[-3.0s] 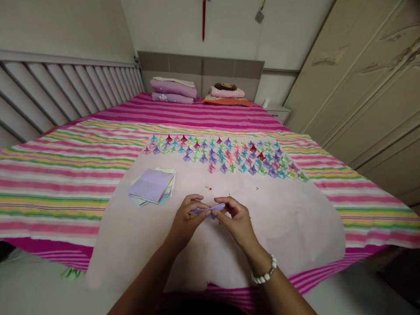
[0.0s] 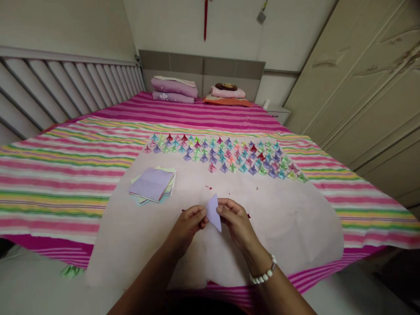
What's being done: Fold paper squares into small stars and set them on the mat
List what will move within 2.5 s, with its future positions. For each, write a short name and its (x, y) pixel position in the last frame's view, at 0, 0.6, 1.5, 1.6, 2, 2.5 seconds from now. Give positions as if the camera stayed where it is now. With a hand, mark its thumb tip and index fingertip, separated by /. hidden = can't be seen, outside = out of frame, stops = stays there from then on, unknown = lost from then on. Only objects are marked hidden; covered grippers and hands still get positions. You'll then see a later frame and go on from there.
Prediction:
right hand: (216, 208)/(213, 205) (219, 202)/(215, 213) (218, 204)/(216, 212) (219, 204)/(217, 212) (219, 204)/(218, 214) (218, 205)/(215, 208)

